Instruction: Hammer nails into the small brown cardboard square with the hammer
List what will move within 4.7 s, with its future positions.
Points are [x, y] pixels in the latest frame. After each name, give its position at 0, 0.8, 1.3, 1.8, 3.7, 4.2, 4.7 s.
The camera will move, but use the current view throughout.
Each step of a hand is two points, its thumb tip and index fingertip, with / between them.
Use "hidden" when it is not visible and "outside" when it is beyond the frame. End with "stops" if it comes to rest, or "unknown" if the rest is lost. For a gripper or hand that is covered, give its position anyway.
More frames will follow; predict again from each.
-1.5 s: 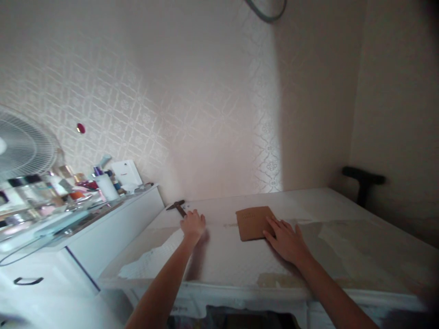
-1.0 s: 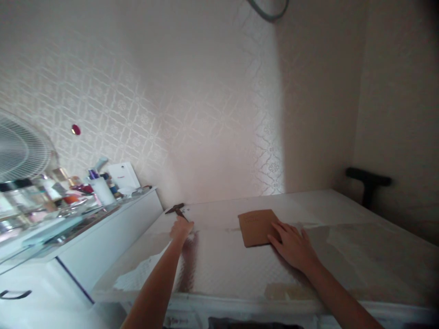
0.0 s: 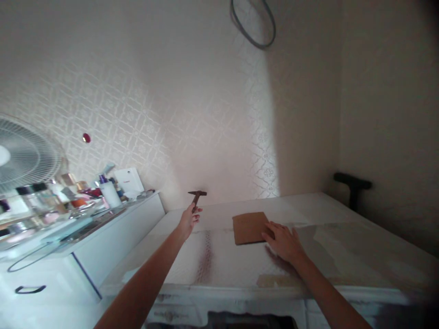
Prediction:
dark hammer: [195, 202] [266, 209] [273, 212] [273, 215] [272, 220] stops
left hand: [195, 205]/[198, 208] [264, 210]/[271, 217] [273, 209]/[279, 224] [267, 220]/[266, 228] [232, 237]/[232, 230] stops
right hand: [265, 233]/[266, 225] [283, 218]/[283, 213] [286, 216]/[282, 210] [278, 224]/[275, 214] unknown

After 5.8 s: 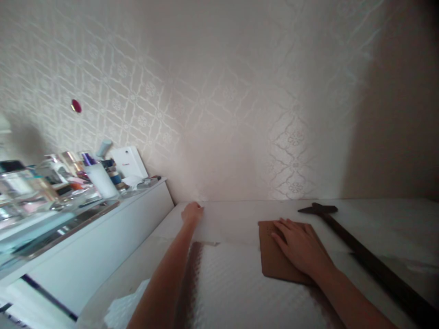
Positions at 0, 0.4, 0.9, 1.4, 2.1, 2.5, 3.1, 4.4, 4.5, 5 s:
dark hammer: [353, 244] [353, 244] [353, 244] [353, 244] [353, 244] [353, 244] [340, 230] [284, 217] [287, 218] [287, 224]
left hand: [203, 208]/[201, 210] [202, 208]/[201, 209] [208, 204]/[208, 204] [265, 221]/[267, 221] [268, 229]/[271, 232] [268, 233]/[268, 226] [276, 244]/[256, 221] [259, 230]/[252, 219] unknown
right hand: [276, 234]/[275, 224] [276, 233]/[275, 224] [275, 233]/[274, 224] [280, 227]/[275, 220] [276, 227]/[275, 225] [283, 224]/[276, 218] [339, 239]/[346, 222] [299, 232]/[287, 215] [302, 233]/[290, 216] [299, 236]/[287, 219]

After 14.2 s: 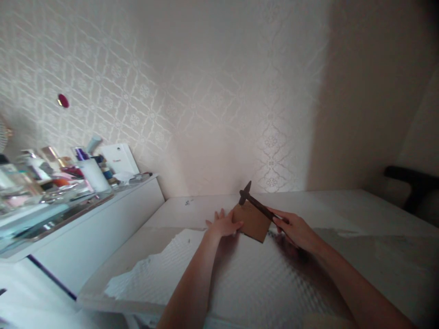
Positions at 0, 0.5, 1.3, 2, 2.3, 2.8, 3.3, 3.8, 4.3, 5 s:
dark hammer: [263, 209] [263, 208] [264, 208] [264, 208] [263, 209] [262, 209] [263, 207] [276, 202] [293, 209] [295, 216]
right hand: [274, 217]/[266, 207] [274, 217]/[267, 208] [274, 217]/[267, 208] [274, 217]/[267, 207] [274, 217]/[267, 208] [274, 218]/[265, 207] [274, 217]/[267, 208] [288, 213]/[289, 201] [298, 215]/[303, 205] [260, 227]/[261, 214]

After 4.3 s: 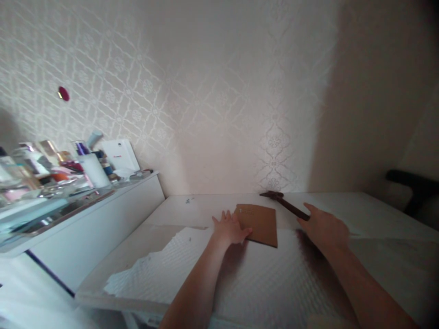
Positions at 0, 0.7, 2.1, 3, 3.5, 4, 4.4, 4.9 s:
small metal nail: hidden hidden [186, 201] [240, 208] hidden hidden hidden hidden
left hand: [253, 229]/[235, 214] [245, 212]/[236, 212] [185, 203]/[185, 203] [239, 209]/[242, 207] [238, 212]/[242, 212] stops
right hand: [300, 216]/[304, 206] [261, 227]/[263, 214] [259, 229]/[260, 216] stops

